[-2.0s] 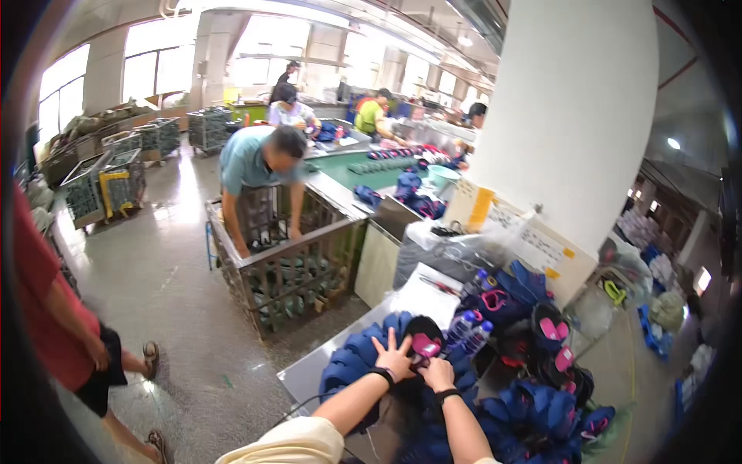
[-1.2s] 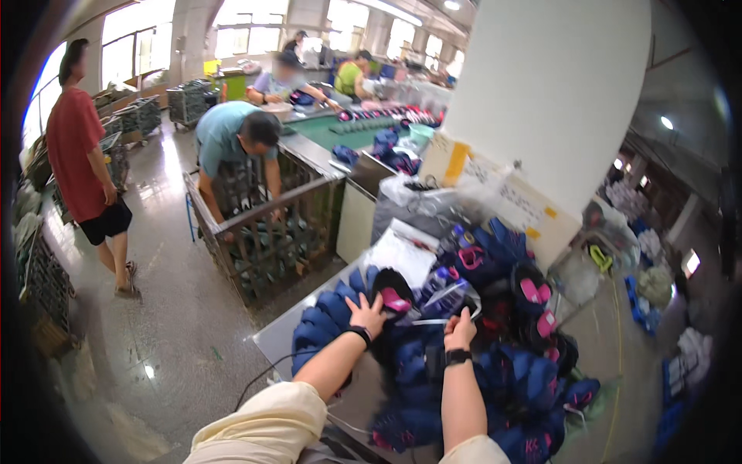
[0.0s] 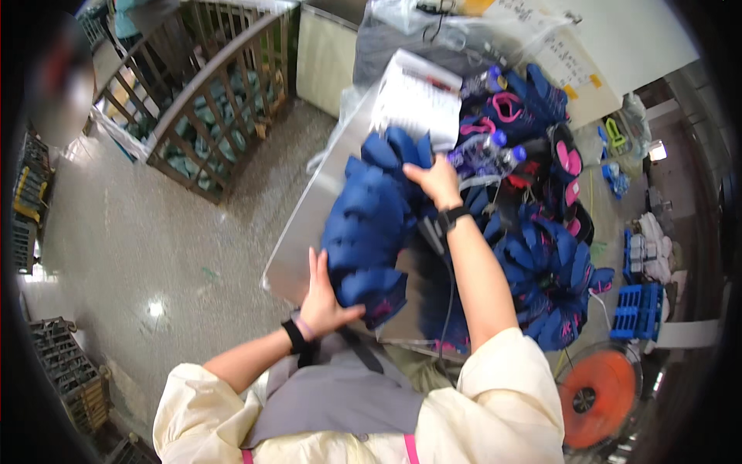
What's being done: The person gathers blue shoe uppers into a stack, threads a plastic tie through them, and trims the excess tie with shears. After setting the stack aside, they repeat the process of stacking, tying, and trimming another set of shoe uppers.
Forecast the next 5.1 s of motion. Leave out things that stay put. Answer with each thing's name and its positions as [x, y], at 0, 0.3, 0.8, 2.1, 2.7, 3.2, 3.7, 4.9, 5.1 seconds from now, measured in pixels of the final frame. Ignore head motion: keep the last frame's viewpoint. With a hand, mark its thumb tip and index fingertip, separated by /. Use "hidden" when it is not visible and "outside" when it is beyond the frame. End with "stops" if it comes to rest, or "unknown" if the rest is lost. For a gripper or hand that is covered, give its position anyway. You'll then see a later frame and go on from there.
stack of blue shoe uppers: [369, 224] [363, 216] [319, 223] [302, 2] outside outside outside stops
left hand: [362, 309]/[319, 250] [333, 281]/[310, 219] [268, 256]/[281, 205] [235, 6]/outside outside outside outside [451, 8]/[466, 4] [452, 95]/[480, 95]
right hand: [407, 167]/[429, 156] [399, 162]/[405, 153] [346, 174]/[354, 162] outside outside outside outside [376, 205]/[377, 208] [384, 186]/[387, 189]

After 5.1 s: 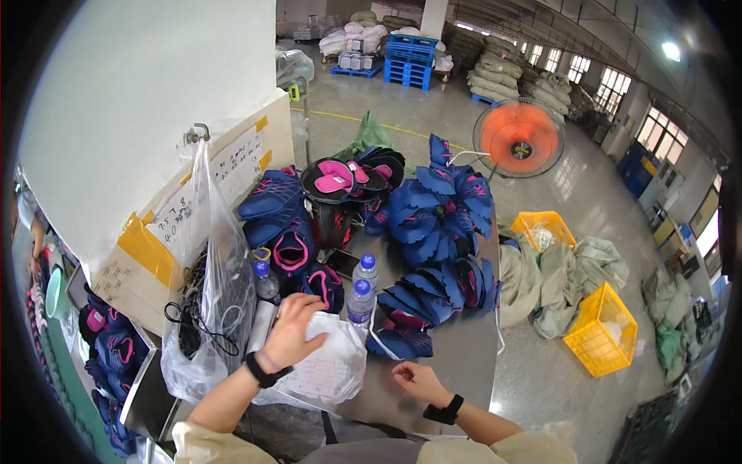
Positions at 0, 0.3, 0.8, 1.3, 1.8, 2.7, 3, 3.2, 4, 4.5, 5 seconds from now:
strung bundle of blue shoe uppers: [431, 297] [431, 297] [431, 297] [431, 297] [431, 297] [431, 297] [431, 297] [430, 300] [457, 300] outside hidden
water bottle with blue cap: [359, 306] [359, 306] [376, 306] [354, 257] [363, 234] [356, 237] [356, 233] [370, 232] [370, 232] hidden hidden
water bottle with blue cap: [365, 276] [365, 276] [366, 257] [366, 237] [368, 217] [366, 219] [368, 214] [366, 203] [366, 203] hidden hidden
white plastic tie: [500, 336] [500, 336] [500, 336] [500, 336] [500, 336] [500, 336] [500, 336] [494, 317] [402, 325] outside hidden
left hand: [324, 335]/[323, 306] [376, 296]/[359, 249] [379, 275]/[366, 260] [372, 210]/[356, 196] [363, 189]/[347, 183] [366, 198]/[352, 183] [362, 202]/[355, 177] [381, 221]/[380, 206] [394, 335]/[391, 336] unknown
right hand: [401, 376]/[399, 372] [434, 361]/[433, 358] [456, 357]/[457, 359] [459, 365]/[457, 366] [466, 366]/[464, 365] [464, 369]/[462, 370] [502, 339]/[503, 331] [489, 323]/[490, 315] [517, 280]/[517, 282] [561, 352]/[552, 360] unknown

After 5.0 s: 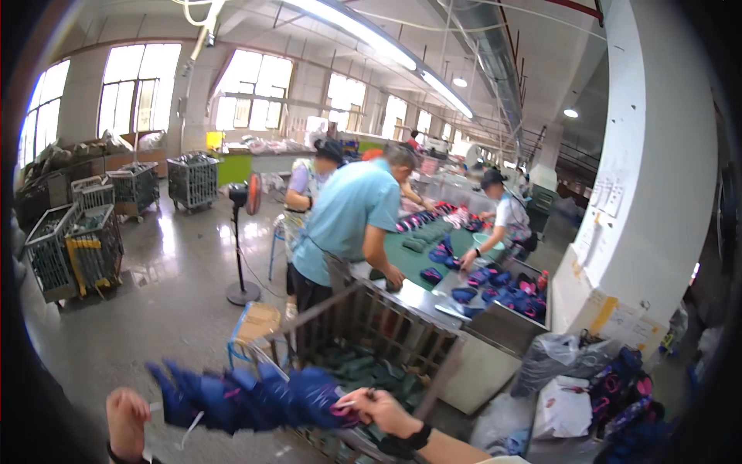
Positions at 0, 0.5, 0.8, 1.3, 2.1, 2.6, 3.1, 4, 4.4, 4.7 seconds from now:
strung bundle of blue shoe uppers: [255, 398] [178, 331] [162, 312] hidden hidden [226, 212] [279, 159] [347, 156] [363, 187] [361, 183]
white plastic tie: [191, 427] hidden hidden hidden hidden hidden [273, 171] hidden hidden hidden
small black shears: [371, 396] hidden hidden hidden hidden hidden [285, 175] [340, 166] [322, 166] [307, 167]
left hand: [134, 395]/[141, 403] [113, 387]/[117, 398] [103, 336]/[107, 344] [131, 334]/[133, 339] [174, 248]/[176, 250] [222, 217]/[223, 218] [274, 168]/[275, 163] [353, 160]/[356, 160] [374, 195]/[375, 197] [376, 190]/[378, 190]
right hand: [357, 400]/[349, 409] [183, 391]/[182, 395] [180, 334]/[179, 339] [181, 278]/[182, 281] [202, 233]/[204, 235] [239, 217]/[240, 218] [286, 174]/[284, 176] [341, 166]/[340, 168] [348, 196]/[349, 198] [352, 191]/[352, 193]

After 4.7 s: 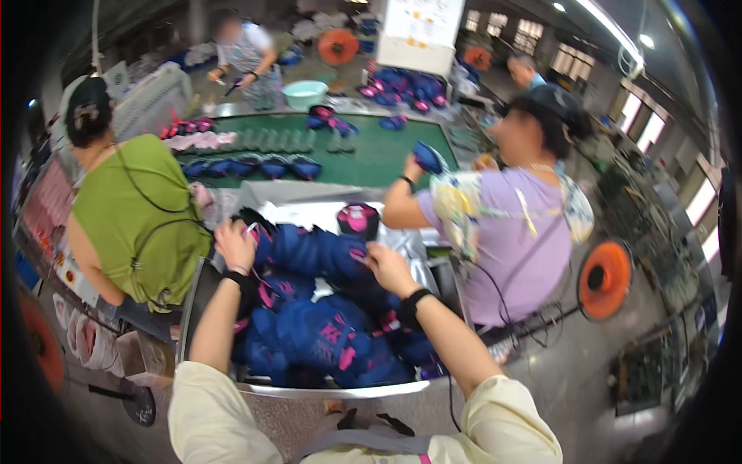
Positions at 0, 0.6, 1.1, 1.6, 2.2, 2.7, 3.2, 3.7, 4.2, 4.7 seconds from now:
strung bundle of blue shoe uppers: [304, 251] [508, 329] hidden hidden hidden hidden hidden hidden hidden hidden
white plastic tie: hidden [584, 409] [628, 361] [647, 314] [625, 249] [619, 214] [576, 167] [561, 132] [533, 118] [518, 105]
small black shears: [558, 365] [609, 390] [619, 370] [639, 334] [634, 259] [614, 215] [589, 170] [564, 136] [533, 116] [517, 102]
left hand: [245, 236]/[241, 232] [569, 431]/[569, 428] [645, 330]/[643, 337] [657, 300]/[656, 299] [617, 235]/[616, 234] [607, 209]/[602, 203] [573, 166]/[574, 169] [559, 129]/[561, 130] [536, 119]/[531, 116] [516, 102]/[514, 103]
right hand: [360, 264]/[365, 261] [602, 388]/[596, 395] [620, 363]/[617, 368] [638, 330]/[636, 334] [633, 259]/[633, 264] [614, 216]/[614, 216] [583, 170]/[581, 171] [563, 132]/[562, 133] [533, 116]/[532, 117] [517, 102]/[517, 103]

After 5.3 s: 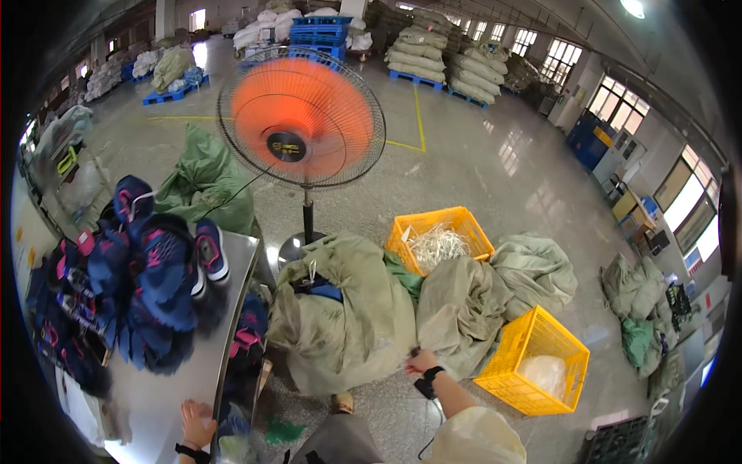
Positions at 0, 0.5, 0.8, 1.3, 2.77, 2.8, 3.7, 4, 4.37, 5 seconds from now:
ring-shaped bundle of blue shoe uppers: [148, 284] [148, 284] [148, 284] [161, 279] [81, 288] [73, 292] [152, 426] [148, 419] [137, 427] [145, 417]
white plastic tie: hidden hidden [144, 204] [156, 193] hidden hidden outside outside [181, 459] [184, 441]
small black shears: [414, 353] hidden hidden hidden [27, 229] hidden hidden hidden hidden hidden
left hand: [215, 427]/[201, 405] [233, 422]/[218, 405] [228, 416]/[214, 403] [229, 418]/[222, 402] [114, 388]/[108, 374] [115, 401]/[106, 385] outside outside outside [184, 463]/[180, 458]
right hand: [405, 361]/[407, 363] [404, 277]/[404, 283] [237, 307]/[229, 291] [159, 198]/[169, 180] [34, 240]/[34, 239] unknown

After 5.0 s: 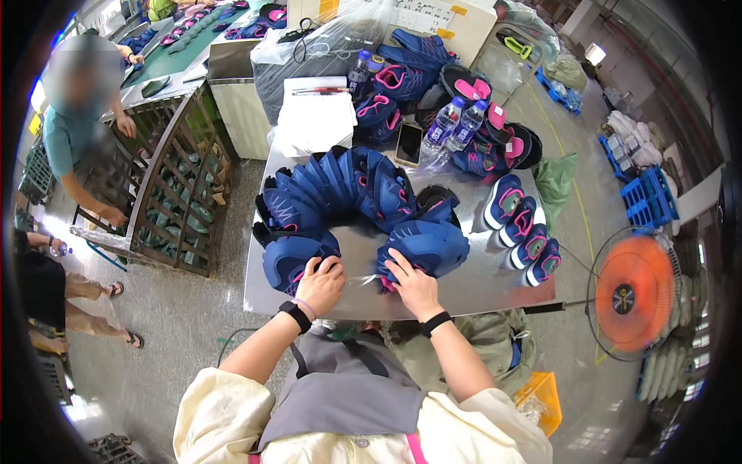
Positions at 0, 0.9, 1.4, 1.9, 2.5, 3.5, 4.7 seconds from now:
white plastic tie: [363, 280] [349, 285] [351, 247] [346, 301] [345, 300] [334, 293] [322, 296]
small black shears: hidden hidden hidden [387, 262] hidden [366, 295] [361, 299]
left hand: [340, 286]/[342, 280] [372, 286]/[371, 284] [376, 290]/[359, 292] [351, 301]/[344, 300] [342, 306]/[347, 302] [355, 304]/[351, 300] [345, 300]/[348, 292]
right hand: [400, 281]/[392, 264] [397, 292]/[400, 286] [392, 299]/[391, 298] [382, 257]/[378, 262] [373, 298]/[370, 286] [359, 296]/[367, 298] [358, 300]/[359, 294]

